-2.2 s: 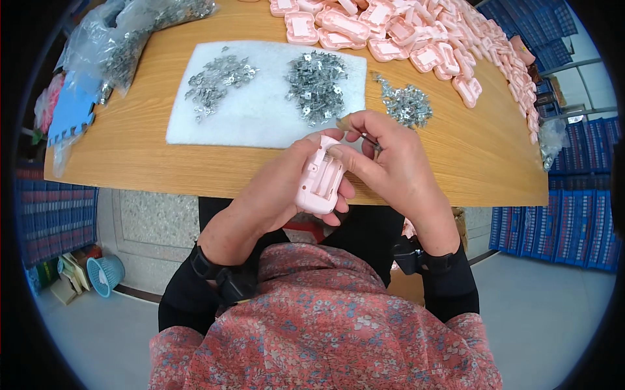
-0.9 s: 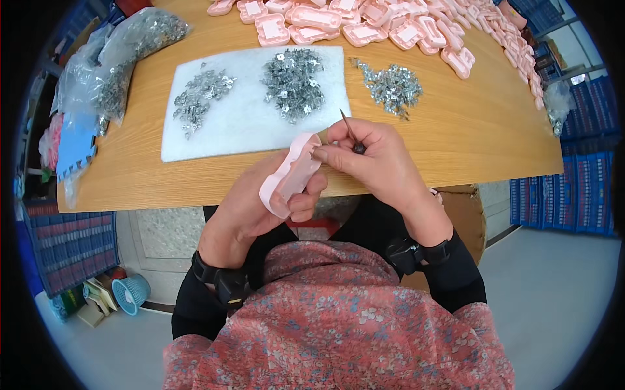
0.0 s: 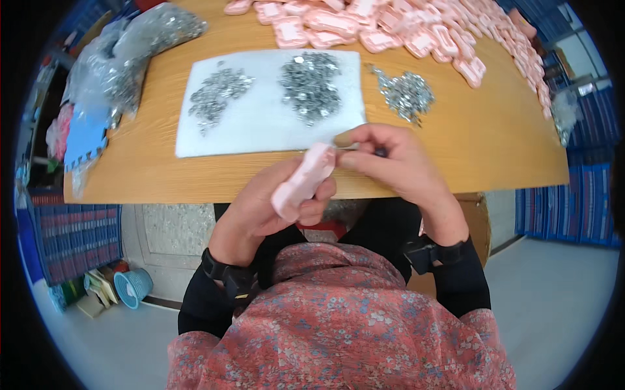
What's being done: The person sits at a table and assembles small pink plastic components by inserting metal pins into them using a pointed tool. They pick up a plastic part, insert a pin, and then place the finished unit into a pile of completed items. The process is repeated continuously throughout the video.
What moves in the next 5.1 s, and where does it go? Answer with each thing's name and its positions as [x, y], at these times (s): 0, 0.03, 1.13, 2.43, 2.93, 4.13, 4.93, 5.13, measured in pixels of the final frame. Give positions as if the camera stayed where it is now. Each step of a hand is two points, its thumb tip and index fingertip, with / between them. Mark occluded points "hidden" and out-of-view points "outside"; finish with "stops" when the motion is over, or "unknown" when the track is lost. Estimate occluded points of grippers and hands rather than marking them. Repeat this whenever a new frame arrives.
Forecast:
pink plastic battery housing: [304, 181] [306, 180] [211, 190] [249, 161] [265, 162] [281, 173] [258, 181] [264, 182]
small pointed screwdriver: [363, 149] [368, 145] [262, 86] [297, 114] [259, 147] [307, 121] [312, 129] [329, 126]
left hand: [308, 155]/[339, 157] [308, 155]/[340, 156] [191, 177]/[217, 144] [222, 136]/[259, 119] [237, 134]/[275, 124] [275, 158]/[276, 134] [256, 152]/[288, 154] [260, 148]/[296, 150]
right hand: [345, 158]/[345, 148] [350, 155]/[349, 145] [271, 99]/[271, 92] [271, 129]/[280, 126] [272, 142]/[275, 135] [282, 142]/[288, 141] [285, 156]/[286, 149] [300, 148]/[296, 135]

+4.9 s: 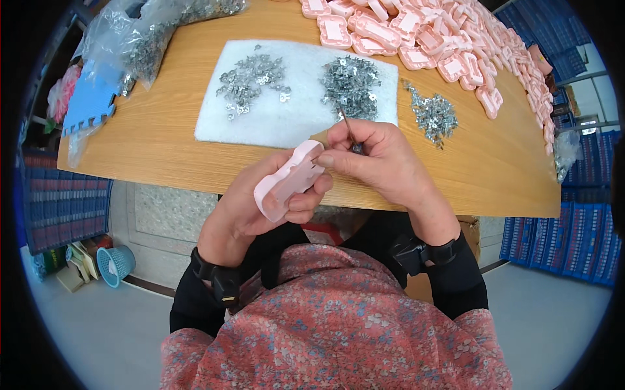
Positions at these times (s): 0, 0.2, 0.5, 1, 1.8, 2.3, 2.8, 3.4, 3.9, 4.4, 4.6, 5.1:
pink plastic battery housing: [289, 180] [297, 182] [343, 196] [418, 246] [361, 188] [371, 187] [366, 199] [365, 201] [371, 203] [365, 195] [351, 183] [348, 185]
small pointed screwdriver: [353, 136] [371, 136] [402, 164] [451, 205] [451, 152] [426, 173] [394, 175] [405, 168] [412, 169] [425, 168] [416, 170] [406, 166]
left hand: [292, 149]/[326, 157] [297, 146]/[336, 155] [348, 158]/[384, 181] [410, 258]/[443, 238] [371, 203]/[386, 162] [365, 143]/[393, 158] [366, 161]/[385, 172] [365, 159]/[380, 162] [363, 167]/[372, 159] [366, 177]/[382, 169] [363, 159]/[385, 164] [355, 159]/[384, 170]
right hand: [323, 159]/[321, 151] [341, 154]/[334, 139] [373, 180]/[363, 166] [431, 222]/[417, 215] [441, 151]/[445, 150] [412, 179]/[415, 175] [395, 187]/[400, 179] [390, 187]/[384, 178] [388, 184]/[384, 172] [402, 178]/[396, 161] [393, 175]/[392, 162] [381, 177]/[380, 157]

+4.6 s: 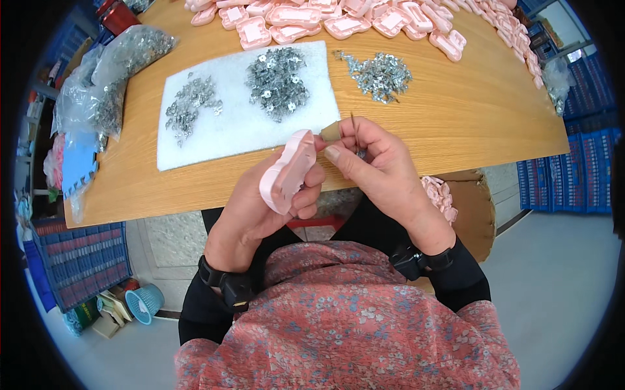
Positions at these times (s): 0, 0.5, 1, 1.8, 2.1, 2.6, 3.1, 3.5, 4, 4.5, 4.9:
pink plastic battery housing: [288, 172] [286, 174] [290, 173] [316, 175] [429, 194] hidden hidden hidden hidden hidden hidden
pink plastic battery housing: [293, 16] [293, 16] [293, 16] [293, 16] [293, 16] [293, 5] outside [237, 110] [275, 160] [277, 169] [285, 168]
small pointed screwdriver: [355, 137] [347, 137] [340, 135] [367, 140] [394, 143] [431, 150] [457, 156] [409, 104] [400, 112] [322, 135] [305, 132]
left hand: [292, 145]/[322, 142] [286, 146]/[321, 148] [292, 145]/[327, 146] [315, 146]/[352, 158] [356, 161]/[365, 145] [308, 21]/outside [296, 7]/outside [225, 81]/[264, 74] [245, 120]/[305, 116] [249, 128]/[308, 127] [259, 129]/[305, 140]
right hand: [329, 151]/[327, 138] [319, 157]/[317, 137] [309, 164]/[314, 146] [336, 157]/[329, 140] [444, 181]/[437, 168] [468, 202]/[466, 198] [446, 154]/[451, 151] [403, 106]/[406, 101] [375, 128]/[379, 128] [304, 151]/[302, 140] [303, 146]/[305, 135]

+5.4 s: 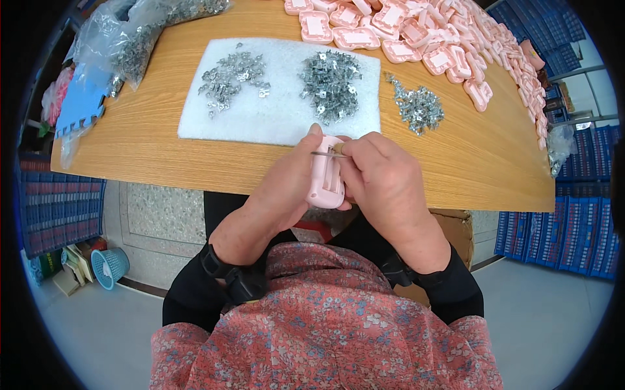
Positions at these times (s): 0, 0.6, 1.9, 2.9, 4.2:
pink plastic battery housing: [327, 173] [328, 178] [315, 156] [281, 177] [267, 145]
small pointed screwdriver: [332, 155] [367, 142] [340, 193] [311, 90] [335, 110]
left hand: [315, 127]/[350, 145] [323, 131]/[354, 140] [314, 126]/[341, 133] [279, 141]/[317, 146] [267, 117]/[298, 104]
right hand: [347, 162]/[349, 149] [343, 156]/[336, 150] [330, 196]/[332, 164] [320, 99]/[320, 90] [310, 123]/[312, 126]

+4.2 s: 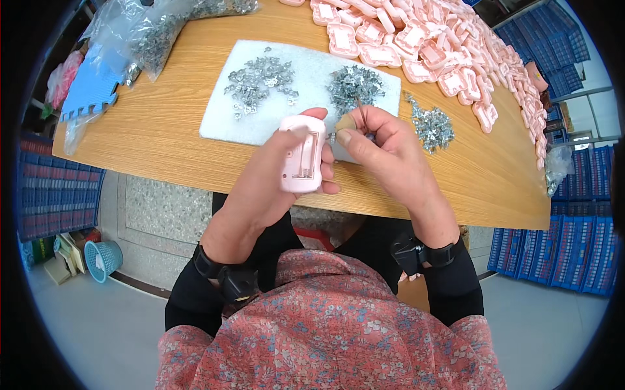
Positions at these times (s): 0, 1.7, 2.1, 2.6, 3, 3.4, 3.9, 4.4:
pink plastic battery housing: [302, 154] [322, 177] [335, 183] [307, 171] [309, 171] [312, 177] [294, 188] [273, 181]
small pointed screwdriver: [366, 126] [363, 149] [370, 141] [377, 148] [375, 149] [374, 147] [316, 89] [290, 103]
left hand: [299, 125]/[326, 116] [308, 136]/[335, 138] [329, 161]/[338, 140] [309, 143]/[343, 152] [310, 145]/[343, 157] [313, 149]/[345, 159] [289, 161]/[313, 143] [271, 164]/[284, 142]
right hand: [342, 137]/[342, 139] [335, 153]/[328, 142] [345, 156]/[347, 152] [350, 156]/[347, 141] [344, 162]/[345, 149] [343, 165]/[347, 156] [325, 110]/[321, 98] [307, 104]/[304, 98]

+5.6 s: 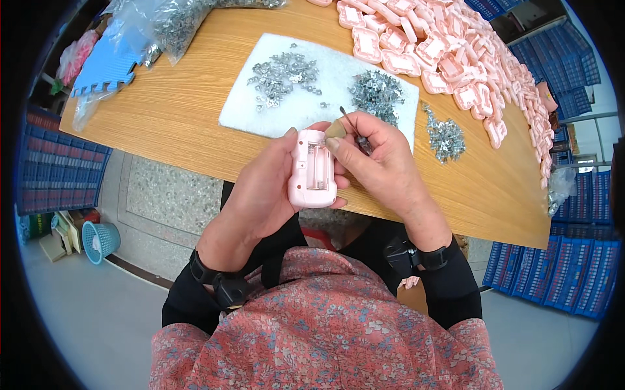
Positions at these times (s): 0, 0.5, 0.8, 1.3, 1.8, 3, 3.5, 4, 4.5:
pink plastic battery housing: [312, 169] [318, 171] [318, 172] [321, 174] [319, 173] [311, 181] [313, 186] [389, 210] hidden
small pointed screwdriver: [356, 134] [343, 151] [346, 151] [342, 152] [357, 148] [377, 153] [386, 150] [447, 182] hidden
left hand: [291, 129]/[330, 130] [300, 134]/[334, 136] [304, 133]/[337, 136] [309, 136]/[339, 137] [306, 136]/[338, 138] [324, 154]/[347, 161] [317, 154]/[350, 169] [388, 176]/[394, 170] [403, 62]/[396, 48]
right hand: [331, 145]/[333, 144] [346, 154]/[347, 149] [342, 155]/[347, 149] [342, 159]/[350, 152] [349, 156]/[354, 148] [351, 165]/[344, 147] [358, 165]/[351, 157] [415, 199]/[407, 187] [457, 273]/[457, 272]

